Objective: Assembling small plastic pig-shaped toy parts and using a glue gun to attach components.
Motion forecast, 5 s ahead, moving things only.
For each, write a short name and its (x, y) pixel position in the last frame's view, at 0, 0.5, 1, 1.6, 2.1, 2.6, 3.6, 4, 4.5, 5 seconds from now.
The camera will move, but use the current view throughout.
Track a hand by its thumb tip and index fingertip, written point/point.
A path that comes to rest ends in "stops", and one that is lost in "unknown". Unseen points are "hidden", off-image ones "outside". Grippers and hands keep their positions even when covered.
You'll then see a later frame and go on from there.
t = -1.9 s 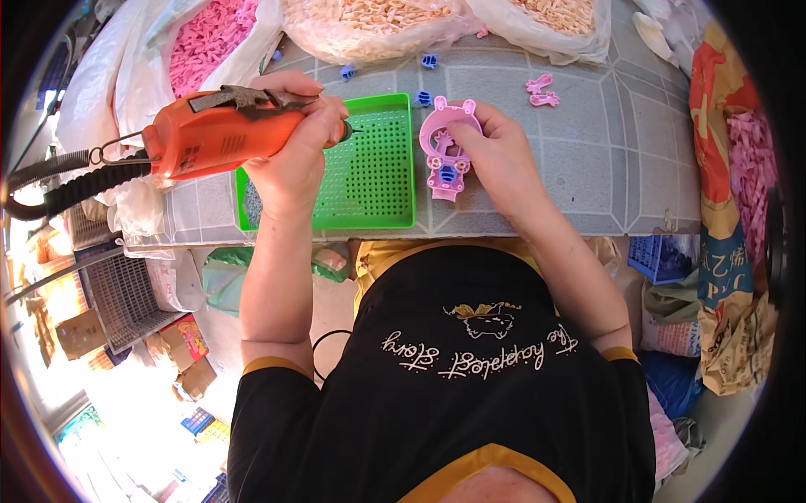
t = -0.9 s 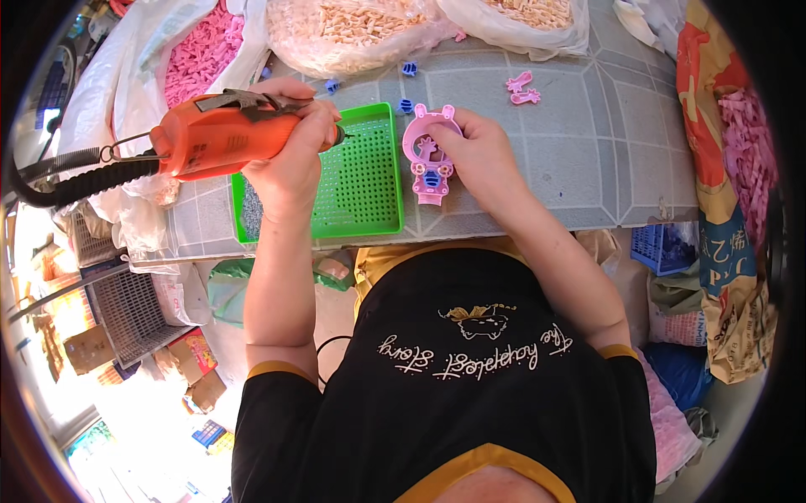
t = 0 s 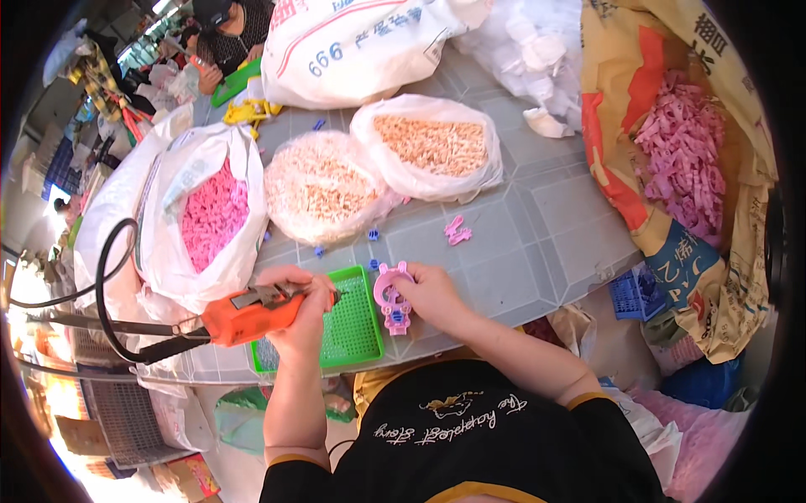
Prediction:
orange electric screwdriver: (258, 312) (269, 308) (290, 315) (325, 326) (268, 321) (258, 392) stops
pink pig-shaped toy shell: (394, 298) (393, 284) (395, 286) (399, 264) (459, 299) (567, 333) hidden hidden hidden hidden
pink pig-shaped toy shell: hidden hidden hidden hidden hidden hidden hidden hidden (492, 242) (451, 240)
small blue ribbed insert: (373, 235) (373, 235) (373, 235) (373, 235) (373, 235) (373, 235) (373, 235) (372, 231) (371, 226) (428, 247)
left hand: (313, 287)/(295, 271) (361, 292)/(345, 267) (380, 302)/(363, 281) (407, 306)/(398, 295) (298, 352)/(323, 297) (295, 337)/(397, 385) (414, 417)/(467, 371) (393, 243)/(388, 234) (370, 229)/(370, 221) (419, 248)/(422, 237)
right hand: (393, 276)/(386, 279) (390, 265)/(381, 270) (392, 270)/(383, 272) (392, 266)/(385, 269) (458, 275)/(446, 273) (568, 317)/(561, 313) (656, 185)/(661, 187) (670, 177)/(667, 177) (494, 240)/(483, 230) (445, 256)/(436, 230)

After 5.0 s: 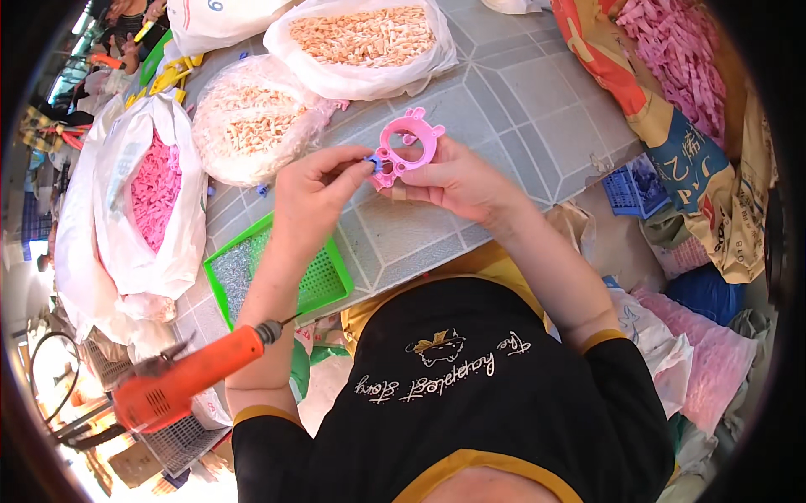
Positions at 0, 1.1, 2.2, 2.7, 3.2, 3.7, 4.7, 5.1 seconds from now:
pink pig-shaped toy shell: (405, 148) (391, 128) (396, 119) (404, 112) (465, 80) (455, 88) (414, 97) (403, 120)
small blue ribbed insert: (375, 163) (399, 149) (405, 140) (411, 134) (462, 99) (455, 107) (423, 115) (409, 133)
small beige toy arm piece: hidden hidden hidden hidden hidden hidden (390, 94) (414, 116)
left hand: (366, 167)/(368, 153) (270, 126)/(267, 123) (382, 145)/(381, 127) (391, 138)/(394, 120) (394, 102)/(392, 92) (409, 124)/(403, 124) (380, 103)/(381, 89) (395, 124)/(406, 109)
right hand: (401, 170)/(386, 140) (413, 141)/(395, 121) (419, 134)/(402, 116) (425, 129)/(408, 115) (476, 98)/(464, 88) (476, 101)/(462, 98) (448, 107)/(422, 96) (437, 116)/(399, 117)

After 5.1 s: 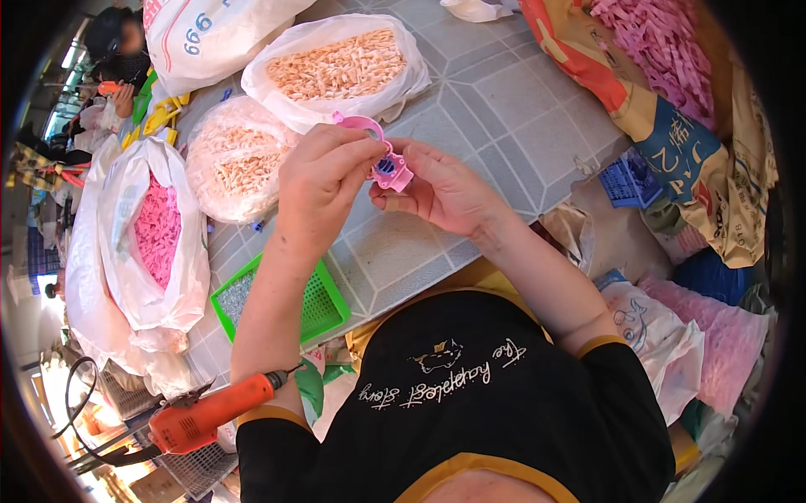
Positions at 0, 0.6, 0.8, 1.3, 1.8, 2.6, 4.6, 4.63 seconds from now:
pink pig-shaped toy shell: (379, 151) (381, 176) (380, 179) (450, 155) (448, 206) (416, 270) (424, 224) (424, 224)
small blue ribbed insert: (385, 165) (387, 196) hidden hidden hidden hidden hidden hidden
small pink toy leg piece: hidden hidden hidden hidden (402, 172) (425, 227) (433, 217) (433, 218)
small beige toy arm piece: (387, 148) (395, 180) hidden hidden hidden hidden hidden hidden
left hand: (369, 159)/(377, 143) (348, 172)/(359, 150) (286, 176)/(284, 158) (380, 172)/(383, 158) (377, 175)/(381, 160) (409, 226)/(416, 211) stops
right hand: (411, 144)/(376, 148) (395, 186)/(376, 167) (384, 199)/(376, 180) (445, 175)/(448, 155) (449, 213)/(455, 189) (441, 264)/(435, 248) (453, 247)/(428, 226) (452, 247)/(428, 227)

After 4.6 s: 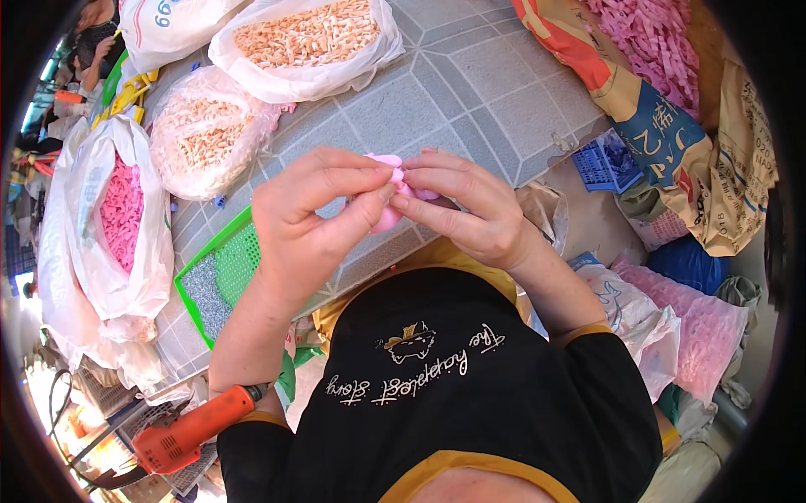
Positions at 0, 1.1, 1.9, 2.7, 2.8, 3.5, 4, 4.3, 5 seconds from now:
orange electric screwdriver: (193, 429) (193, 429) (157, 282) (161, 287) (158, 294) (186, 297) (164, 276) (169, 267) (164, 336)
pink pig-shaped toy shell: (390, 191) (358, 193) (304, 205) (305, 206) (305, 206) (305, 207) (303, 211) stops
small blue ribbed insert: hidden (356, 221) (313, 225) (312, 228) (312, 227) (310, 228) (311, 232) stops
left hand: (380, 191)/(387, 176) (132, 409)/(116, 345) (202, 262)/(183, 235) (206, 249)/(186, 232) (205, 252)/(183, 237) (248, 262)/(227, 255) (210, 244)/(188, 227) (211, 238)/(193, 219) (219, 285)/(187, 267)
right hand: (422, 218)/(396, 194) (363, 214)/(338, 178) (290, 186)/(286, 190) (293, 186)/(290, 189) (293, 187)/(289, 189) (295, 190)/(291, 192) stops

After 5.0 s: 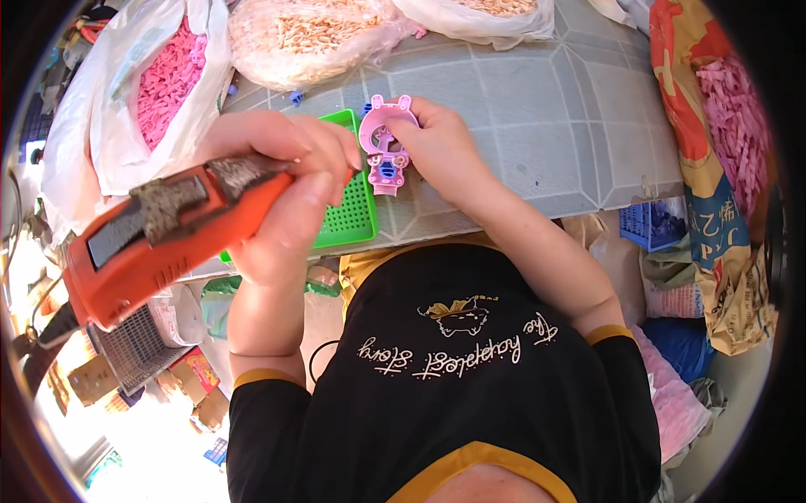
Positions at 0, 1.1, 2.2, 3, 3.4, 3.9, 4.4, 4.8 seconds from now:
orange electric screwdriver: (183, 233) (182, 319) stops
pink pig-shaped toy shell: (387, 145) (463, 211) hidden hidden hidden hidden hidden hidden
pink pig-shaped toy shell: hidden hidden hidden hidden (586, 123) (483, 74) (476, 70) (475, 72)
small blue ribbed insert: (388, 170) (468, 234) hidden hidden hidden hidden hidden hidden
small blue ribbed insert: (296, 97) (296, 97) (296, 97) (296, 97) (309, 86) (467, 98) (477, 98) (480, 92)
left hand: (324, 185)/(289, 143) (88, 309)/(173, 253) (443, 402)/(544, 340) (268, 89)/(269, 92) (306, 92)/(297, 94) (446, 103)/(469, 86) (459, 100)/(469, 80) (465, 85)/(439, 38)
right hand: (388, 119)/(377, 119) (462, 200)/(443, 189) (738, 143)/(737, 145) (743, 154)/(749, 136) (605, 168)/(593, 88) (524, 68)/(478, 45) (490, 91)/(479, 42) (486, 97)/(463, 59)

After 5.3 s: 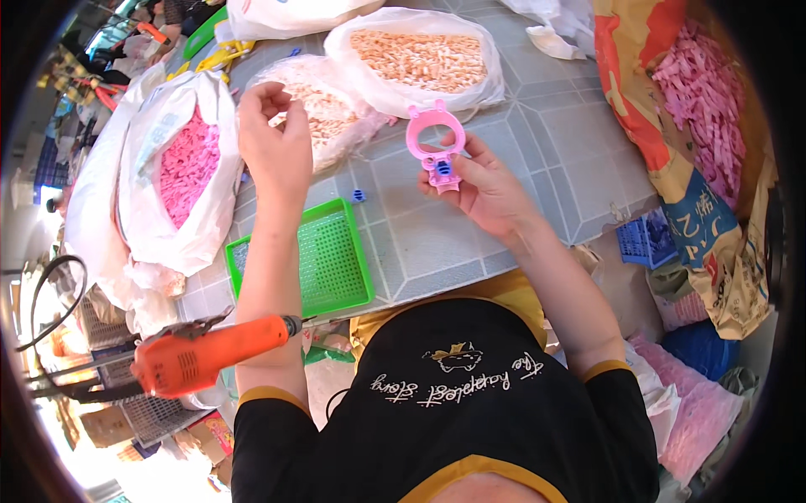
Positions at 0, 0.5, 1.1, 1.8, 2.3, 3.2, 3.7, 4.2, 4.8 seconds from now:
pink pig-shaped toy shell: (437, 147) (434, 141) (433, 138) (438, 137) (458, 119) (479, 105) (467, 108) (449, 130) (454, 151)
small blue ribbed insert: (442, 167) (435, 162) (437, 159) (440, 160) (457, 140) (479, 124) (470, 126) (454, 141) (455, 157)
small beige toy arm piece: hidden hidden hidden hidden hidden hidden (461, 86) (463, 124) (461, 144)
left hand: (294, 99)/(282, 87) (321, 127)/(322, 123) (406, 161)/(411, 143) (421, 160)/(425, 145) (433, 131)/(440, 114) (415, 72)/(415, 67) (452, 90)/(460, 76) (442, 129)/(457, 118) (446, 154)/(456, 143)
right hand: (453, 155)/(437, 135) (456, 154)/(438, 130) (454, 150)/(433, 130) (452, 156)/(437, 135) (477, 132)/(458, 117) (497, 123)/(486, 109) (495, 122)/(472, 107) (480, 126)/(447, 123) (481, 135)/(448, 142)

